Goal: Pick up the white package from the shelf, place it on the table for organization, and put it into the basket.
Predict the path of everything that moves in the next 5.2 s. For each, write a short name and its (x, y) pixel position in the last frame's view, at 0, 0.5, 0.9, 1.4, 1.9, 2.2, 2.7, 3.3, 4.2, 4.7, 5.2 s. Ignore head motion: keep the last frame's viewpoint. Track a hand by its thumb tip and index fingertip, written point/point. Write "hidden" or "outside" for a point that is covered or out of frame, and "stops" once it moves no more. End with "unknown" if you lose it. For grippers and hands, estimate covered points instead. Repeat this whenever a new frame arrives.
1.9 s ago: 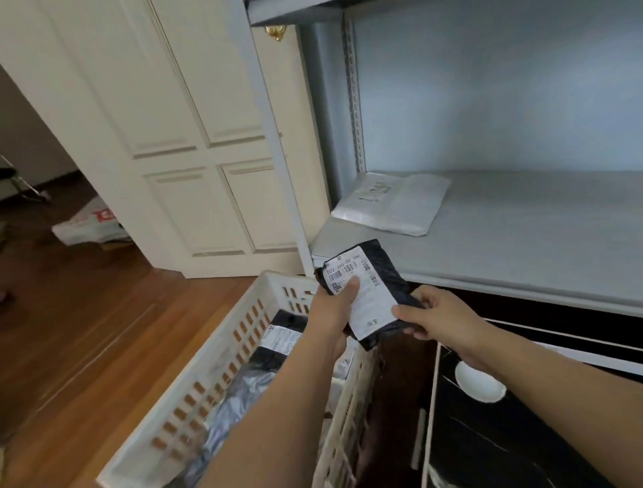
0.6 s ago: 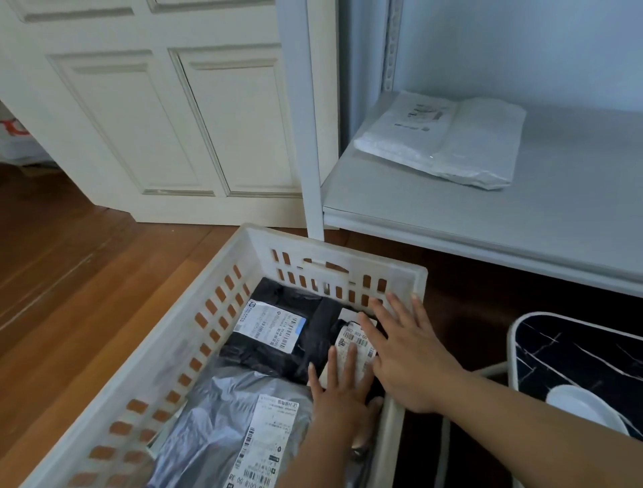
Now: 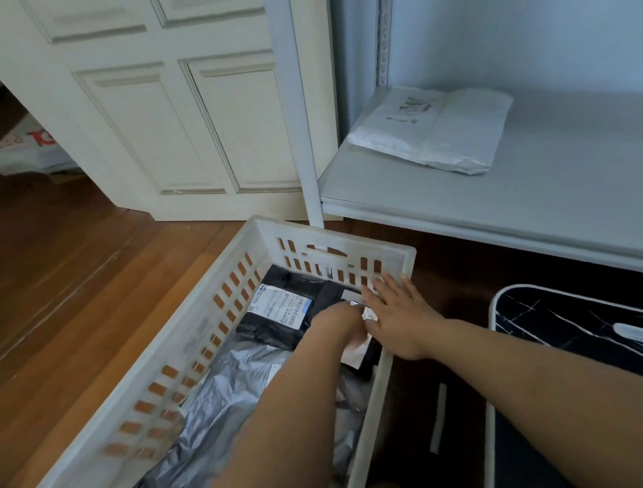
white mailer with wide folded flap: (434, 128) (434, 128) (434, 128) (444, 138) (597, 289) outside outside outside outside outside outside
left hand: (355, 323)/(359, 302) (445, 225)/(430, 219) (457, 197)/(443, 193) (453, 187)/(435, 187) (533, 292)/(500, 275) outside/(590, 429) outside/(619, 347) outside/(621, 360) outside outside outside
right hand: (362, 313)/(358, 276) (526, 234)/(517, 205) (511, 184)/(480, 171) (528, 198)/(506, 186) outside outside outside outside outside outside outside

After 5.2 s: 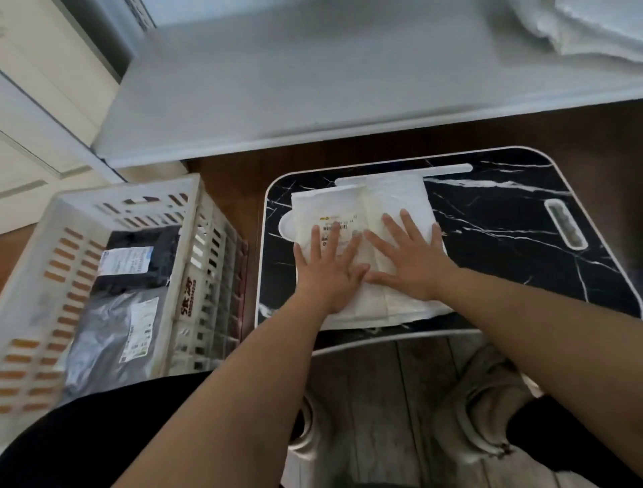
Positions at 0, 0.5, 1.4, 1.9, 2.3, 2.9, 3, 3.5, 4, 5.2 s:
white mailer with wide folded flap: (369, 252) (363, 235) (366, 227) (366, 242) (363, 237) (318, 223) (265, 197) outside (98, 325) (74, 343)
left hand: (365, 262)/(358, 229) (362, 239)/(356, 212) (354, 222)/(348, 197) (352, 253)/(342, 227) (352, 254)/(342, 225) (272, 215)/(266, 211) (226, 187)/(225, 186) (0, 266)/outside (128, 368)/(132, 370) (138, 252)/(102, 231)
right hand: (364, 277)/(365, 229) (365, 238)/(366, 211) (363, 221)/(365, 194) (360, 261)/(362, 226) (357, 259)/(358, 227) (363, 202)/(381, 199) (331, 174)/(342, 172) (90, 214)/(107, 187) (162, 267)/(173, 267) (163, 226)/(163, 223)

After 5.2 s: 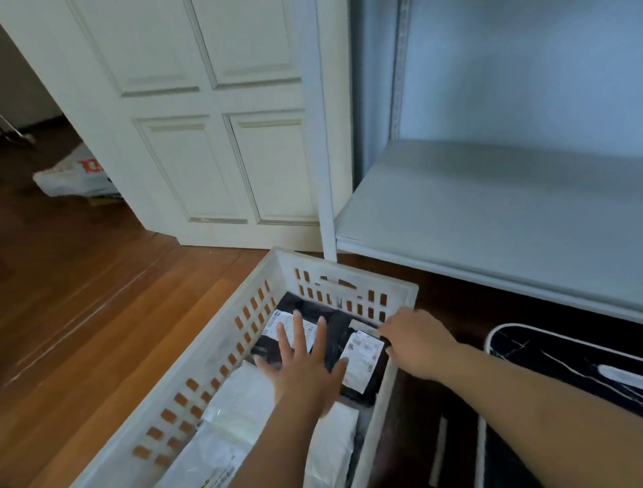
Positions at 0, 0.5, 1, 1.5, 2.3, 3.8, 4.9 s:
white mailer with red Chinese lettering: outside outside outside outside (594, 208) stops
left hand: (349, 355)/(322, 314) outside outside outside (600, 276)/(565, 276) outside/(638, 410) outside/(614, 389)
right hand: (386, 339)/(380, 331) outside outside outside outside outside outside

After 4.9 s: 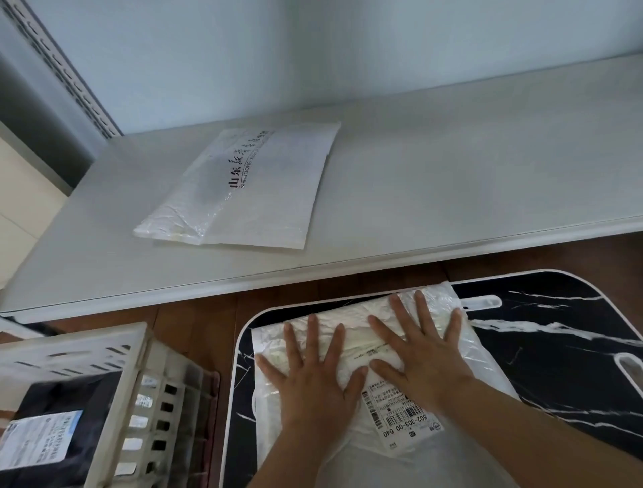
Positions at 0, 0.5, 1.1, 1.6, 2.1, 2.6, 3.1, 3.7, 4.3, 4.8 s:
large white bubble mailer: (377, 397) (386, 409) (407, 480) (406, 457) (394, 441) (389, 430) (379, 420) (381, 420) outside hidden
left hand: (364, 370)/(341, 337) (366, 369)/(345, 323) (406, 487)/(377, 437) outside/(386, 437) (386, 434)/(367, 393) (387, 434)/(370, 387) (371, 393)/(350, 357) (373, 389)/(349, 361) (329, 380)/(302, 366) outside
right hand: (372, 362)/(376, 323) (383, 396)/(373, 351) outside/(421, 431) outside/(415, 432) (390, 421)/(383, 372) (388, 421)/(383, 378) (381, 390)/(376, 348) (381, 392)/(382, 338) (436, 397)/(434, 361) unknown

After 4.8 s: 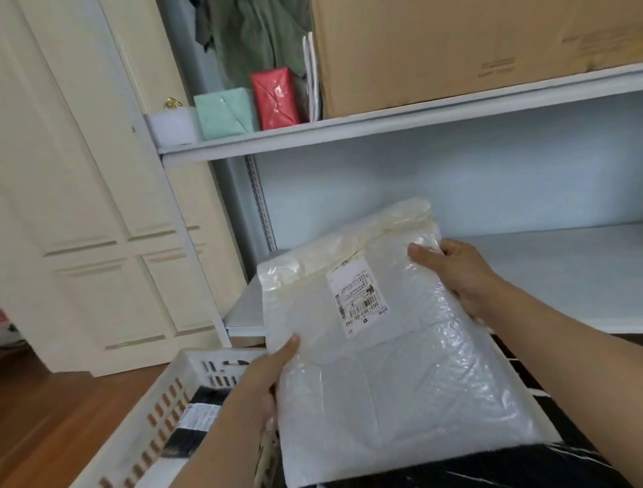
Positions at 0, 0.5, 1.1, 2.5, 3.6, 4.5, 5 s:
large white bubble mailer: (387, 347) (194, 344) (186, 439) (200, 436) (230, 395) stops
white mailer with red Chinese lettering: (351, 280) (351, 280) (351, 280) (351, 280) (350, 318) (423, 442) (429, 448)
left hand: (303, 333)/(303, 353) (127, 371)/(134, 383) outside (235, 441)/(224, 430) (330, 318)/(333, 331) (412, 392)/(399, 369) (419, 420)/(412, 395)
right hand: (406, 248)/(409, 255) (278, 341)/(280, 319) (241, 385)/(246, 382) (224, 417)/(223, 405) (360, 375)/(362, 369) (432, 418)/(440, 402) (426, 419)/(429, 397)

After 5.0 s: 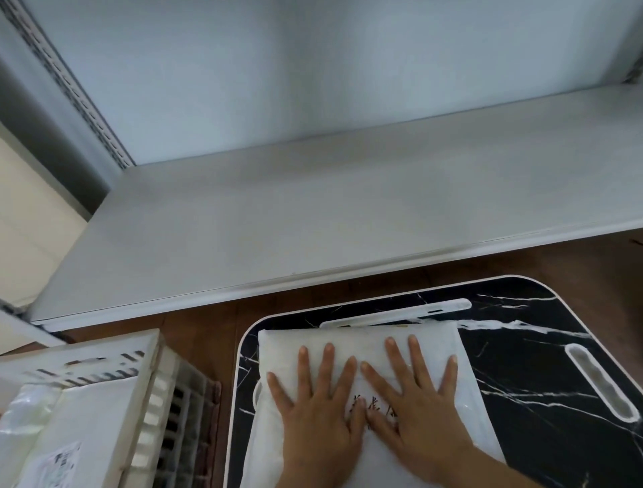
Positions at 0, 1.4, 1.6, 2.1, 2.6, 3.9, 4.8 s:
white mailer with red Chinese lettering: (370, 408) (378, 426) (384, 464) outside outside (379, 440) (365, 456)
left hand: (358, 403)/(348, 364) (360, 400)/(346, 365) (415, 394)/(369, 368) (233, 416)/(285, 411) (335, 417)/(312, 375) (360, 418)/(331, 389) (298, 400)/(261, 382)
right hand: (368, 404)/(370, 364) (443, 382)/(486, 373) (433, 393)/(432, 382) (313, 462)/(308, 449) (387, 430)/(390, 406) (368, 412)/(377, 377) (373, 387)/(421, 334)

